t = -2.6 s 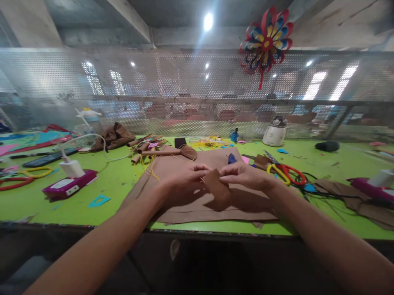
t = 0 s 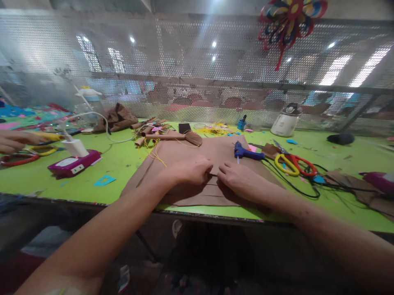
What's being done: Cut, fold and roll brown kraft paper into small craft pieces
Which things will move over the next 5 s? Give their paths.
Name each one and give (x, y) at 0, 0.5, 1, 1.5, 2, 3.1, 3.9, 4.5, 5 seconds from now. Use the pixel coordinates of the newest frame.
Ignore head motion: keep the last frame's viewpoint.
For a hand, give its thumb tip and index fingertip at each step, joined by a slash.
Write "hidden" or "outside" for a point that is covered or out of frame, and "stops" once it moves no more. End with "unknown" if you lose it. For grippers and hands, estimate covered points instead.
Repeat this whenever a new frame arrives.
small brown kraft paper piece: (214, 175) (215, 168) (220, 165) (219, 162) (222, 162) (225, 154) (225, 177) (216, 174) (217, 174)
left hand: (209, 176)/(206, 179) (217, 165)/(206, 171) (221, 165)/(216, 173) (220, 166)/(219, 173) (225, 165)/(223, 172) (221, 160)/(217, 168) (223, 164)/(220, 171) (212, 172)/(210, 175) (215, 170)/(215, 175)
right hand: (221, 181)/(222, 182) (226, 167)/(223, 170) (226, 167)/(230, 174) (225, 162)/(226, 166) (227, 161)/(230, 164) (235, 146)/(228, 148) (225, 171)/(223, 177) (219, 172)/(219, 177) (221, 174)/(219, 176)

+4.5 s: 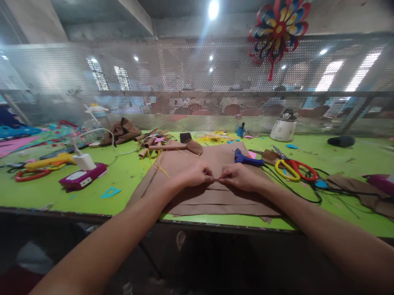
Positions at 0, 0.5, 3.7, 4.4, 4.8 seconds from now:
small brown kraft paper piece: (216, 182) (217, 182) (217, 170) stops
left hand: (212, 180)/(211, 183) (215, 178)/(215, 183) (215, 171)/(212, 181) (217, 171)/(215, 179) unknown
right hand: (219, 180)/(220, 185) (221, 182)/(220, 184) (224, 172)/(225, 178) (222, 171)/(222, 178) (224, 170)/(228, 174)

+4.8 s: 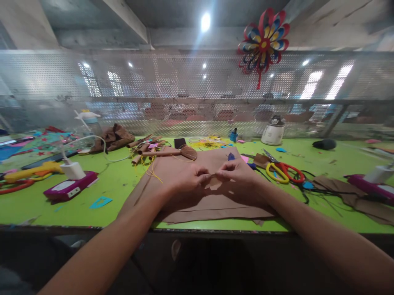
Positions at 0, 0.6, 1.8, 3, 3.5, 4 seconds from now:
small brown kraft paper piece: (213, 175) (212, 175) (214, 185) (211, 189) stops
right hand: (219, 176)/(222, 179) (220, 171)/(225, 177) (218, 183)/(217, 188) (216, 188)/(217, 193) (220, 192)/(223, 193) (219, 190)/(222, 192)

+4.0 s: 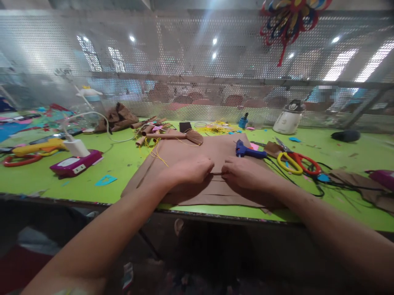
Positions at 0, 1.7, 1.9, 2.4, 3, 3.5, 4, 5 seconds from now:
small brown kraft paper piece: (217, 174) (217, 160) (218, 160) (217, 160) (219, 162) (218, 161) (228, 158) (216, 175)
left hand: (211, 174)/(205, 177) (215, 161)/(214, 169) (216, 161)/(215, 167) (218, 163)/(216, 168) (209, 164)/(204, 169) (213, 165)/(209, 170) (222, 166)/(222, 169) (211, 172)/(212, 175)
right hand: (225, 175)/(227, 178) (220, 162)/(221, 169) (220, 161)/(221, 167) (221, 170)/(214, 169) (227, 163)/(229, 172) (226, 162)/(228, 168) (232, 166)/(223, 159) (221, 172)/(221, 175)

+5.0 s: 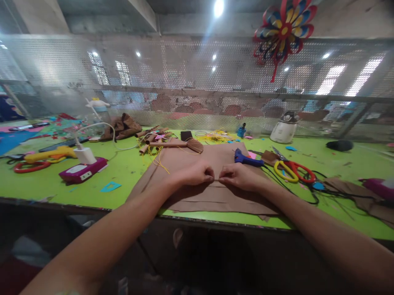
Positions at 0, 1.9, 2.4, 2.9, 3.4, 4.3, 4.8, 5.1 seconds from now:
small brown kraft paper piece: (217, 182) (219, 176) (218, 172) (222, 170) (222, 171) (228, 164) (220, 171) (218, 180)
right hand: (221, 179)/(221, 183) (230, 180)/(228, 182) (226, 178)/(222, 175) (225, 170)/(228, 175) (226, 172)/(231, 177) (234, 172)/(223, 162) (226, 176)/(224, 183) (223, 183)/(225, 189)

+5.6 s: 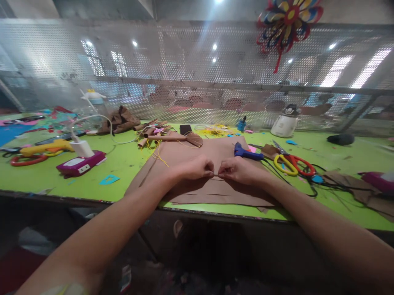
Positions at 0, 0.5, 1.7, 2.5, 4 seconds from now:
small brown kraft paper piece: (216, 176) (218, 177) (217, 176) (217, 176) (220, 160)
left hand: (212, 175)/(212, 176) (216, 176)/(217, 177) (215, 175)/(213, 179) (214, 177)/(206, 181) (220, 162)/(219, 169)

